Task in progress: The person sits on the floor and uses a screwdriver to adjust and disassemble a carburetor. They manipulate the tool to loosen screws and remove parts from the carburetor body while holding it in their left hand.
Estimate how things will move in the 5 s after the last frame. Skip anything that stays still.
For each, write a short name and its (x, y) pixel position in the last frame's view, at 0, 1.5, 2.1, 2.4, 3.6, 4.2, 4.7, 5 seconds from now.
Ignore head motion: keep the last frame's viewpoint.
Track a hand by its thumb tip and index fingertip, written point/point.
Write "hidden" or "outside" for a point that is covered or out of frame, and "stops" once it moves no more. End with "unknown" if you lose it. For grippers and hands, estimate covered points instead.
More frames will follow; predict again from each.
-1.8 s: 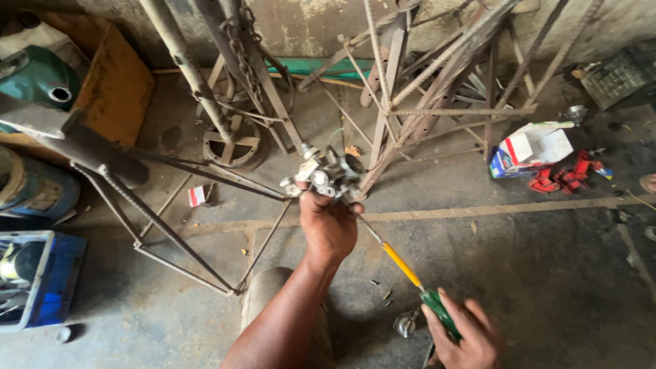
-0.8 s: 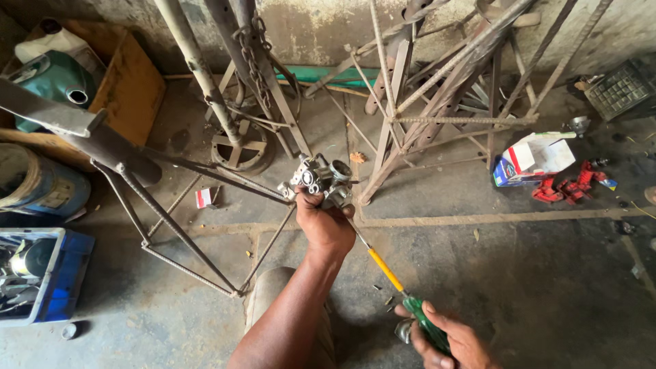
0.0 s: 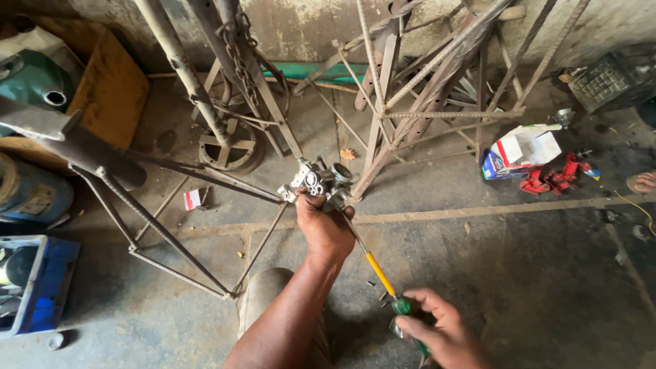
metal carburetor: (319, 183) (402, 226) (391, 222) (390, 223) (379, 211) (379, 184) (396, 195) (388, 198)
green and yellow screwdriver: (392, 293) (453, 257) (431, 247) (425, 245) (454, 271) (409, 290) (448, 269) (464, 235)
left hand: (318, 192)/(322, 179) (412, 244)/(407, 227) (400, 231)/(398, 216) (399, 236)/(400, 214) (392, 221)/(379, 208) (389, 191)/(394, 182) (402, 207)/(400, 180) (375, 213)/(386, 175)
right hand: (401, 324)/(399, 305) (428, 271)/(424, 267) (409, 260)/(410, 258) (407, 256)/(404, 261) (419, 284)/(422, 281) (396, 296)/(399, 304) (451, 283)/(455, 277) (480, 263)/(489, 249)

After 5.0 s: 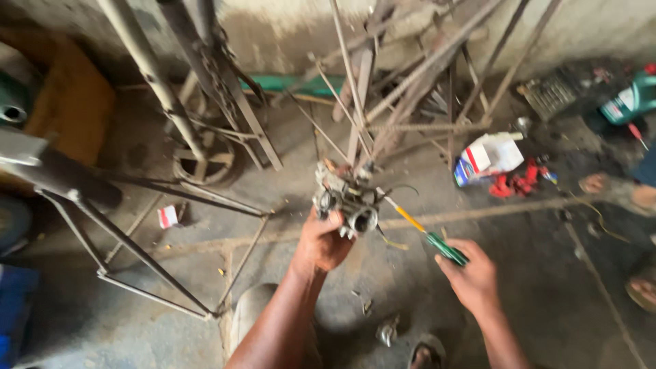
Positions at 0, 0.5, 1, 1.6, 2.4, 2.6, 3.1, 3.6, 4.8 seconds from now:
metal carburetor: (346, 201) (345, 207) (368, 220) (397, 245) (415, 275) (420, 286) (425, 288) stops
green and yellow screwdriver: (422, 230) (524, 250) (467, 286) (441, 273) (561, 322) (542, 323) (528, 322) (524, 322) (526, 352)
left hand: (334, 217)/(345, 178) (321, 205)/(348, 196) (369, 239)/(366, 204) (404, 270)/(383, 211) (411, 302)/(417, 254) (416, 312)/(423, 265) (421, 316)/(426, 266) (422, 313)/(422, 264) (424, 317)/(426, 268)
right hand: (438, 255)/(445, 241) (575, 250)/(590, 241) (465, 256)/(463, 228) (409, 283)/(424, 240) outside/(655, 344) outside/(605, 337) outside/(591, 336) outside/(591, 316) outside

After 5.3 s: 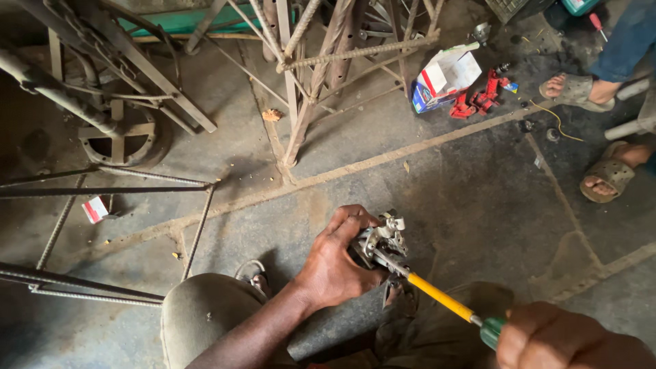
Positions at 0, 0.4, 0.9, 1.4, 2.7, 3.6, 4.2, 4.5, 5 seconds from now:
metal carburetor: (380, 244) (380, 245) (386, 256) (394, 269) (396, 267) (396, 267) (393, 266) (392, 261) (373, 231)
green and yellow screwdriver: (466, 313) (475, 295) (489, 310) (497, 318) (492, 296) (482, 297) (480, 284) (483, 272) (466, 225)
left hand: (381, 274)/(376, 225) (379, 274)/(375, 226) (388, 287)/(386, 235) (391, 296)/(393, 242) (393, 292)/(394, 242) (394, 294)/(393, 243) (393, 292)/(391, 241) (392, 290)/(387, 236) (380, 260)/(367, 219)
right hand: outside (631, 368)/(639, 353) outside outside outside/(633, 331) outside/(596, 333) (586, 356)/(564, 289) (527, 320)/(511, 255) (422, 241)/(435, 225)

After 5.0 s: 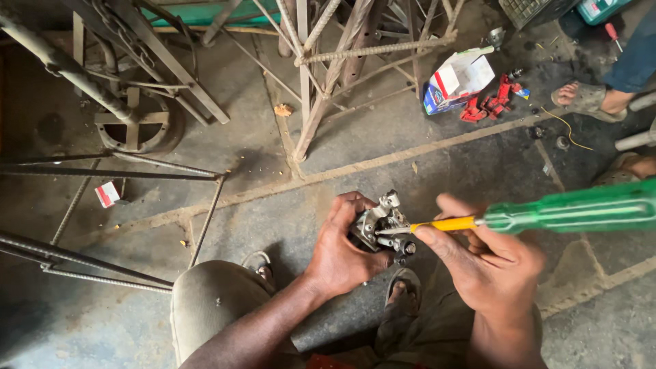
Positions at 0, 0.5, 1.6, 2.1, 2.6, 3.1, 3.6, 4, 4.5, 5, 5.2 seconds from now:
metal carburetor: (381, 225) (379, 222) (376, 219) (373, 218) (376, 222) (374, 218) (370, 213) (363, 204) (351, 194) (286, 154) (279, 155)
green and yellow screwdriver: (477, 221) (471, 234) (482, 228) (478, 247) (475, 221) (484, 239) (412, 209) (376, 218) (415, 198) (362, 250) (359, 254)
left hand: (386, 254)/(376, 212) (383, 250)/(370, 209) (380, 247)/(364, 202) (378, 246)/(363, 201) (384, 250)/(368, 204) (381, 246)/(364, 201) (374, 240)/(360, 195) (365, 238)/(357, 194) (356, 217)/(340, 175) (285, 156)/(282, 146) (260, 150)/(290, 148)
right hand: (431, 236)/(445, 220) (422, 240)/(439, 213) (423, 237)/(444, 198) (423, 245)/(437, 206) (423, 241)/(442, 204) (436, 238)/(452, 215) (399, 231)/(400, 231) (372, 232)/(374, 231) (396, 216)/(395, 215) (348, 249)/(353, 256) (342, 255)/(351, 260)

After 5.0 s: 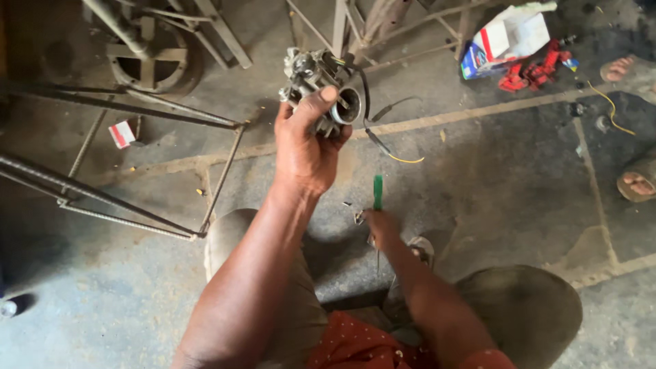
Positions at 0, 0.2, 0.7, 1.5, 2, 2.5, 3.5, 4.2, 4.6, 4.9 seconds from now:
metal carburetor: (326, 92) (318, 93) (319, 98) (307, 90) (284, 86) (264, 95) (275, 112) (289, 106) (287, 108) (222, 81)
green and yellow screwdriver: (377, 210) (374, 213) (397, 173) (360, 202) (348, 203) (446, 180) (387, 173) (373, 191) (366, 202) (331, 180)
left hand: (327, 94)/(321, 84) (299, 85)/(330, 86) (286, 97)/(327, 83) (275, 87)/(322, 81) (244, 66)/(291, 64) (214, 83)/(266, 70) (240, 113)/(283, 94) (258, 100)/(300, 97) (255, 100)/(304, 97) (188, 84)/(244, 73)
right hand: (363, 208)/(368, 215) (357, 213)/(366, 219) (400, 168)/(381, 172) (364, 209)/(355, 223) (363, 223)/(356, 241) (469, 190)/(481, 183) (430, 200)/(440, 192) (398, 222)/(405, 212) (378, 233)/(389, 209) (423, 212)/(393, 219)

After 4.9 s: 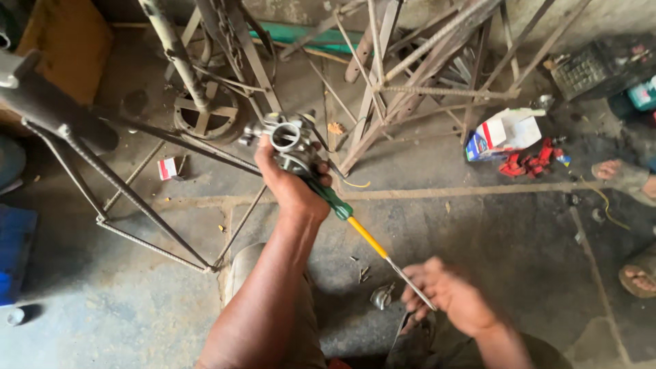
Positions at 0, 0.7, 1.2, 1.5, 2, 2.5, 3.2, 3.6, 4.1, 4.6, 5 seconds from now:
metal carburetor: (288, 141) (339, 173) (404, 207) (383, 203) (384, 213) (396, 223) (402, 232) (403, 229) (403, 228) (404, 225) (422, 246)
green and yellow screwdriver: (358, 227) (366, 268) (372, 286) (400, 254) (461, 236) (484, 226) (562, 276) (545, 282) (540, 277) (530, 297) (544, 345)
left hand: (266, 141)/(304, 138) (320, 162)/(348, 173) (394, 207)/(399, 198) (376, 198)/(381, 186) (362, 197)/(385, 189) (385, 218)/(396, 208) (396, 231)/(400, 208) (406, 237)/(395, 212) (406, 232)/(392, 212) (404, 230)/(397, 210) (422, 255)/(423, 234)
right hand: (433, 269)/(406, 273) (375, 287)/(361, 279) (369, 279)/(372, 277) (402, 264)/(399, 251) (470, 228)/(523, 206) (496, 221)/(563, 208) (622, 287)/(603, 285) (599, 296)/(588, 286) (589, 295)/(599, 286) (601, 318)/(588, 314) outside

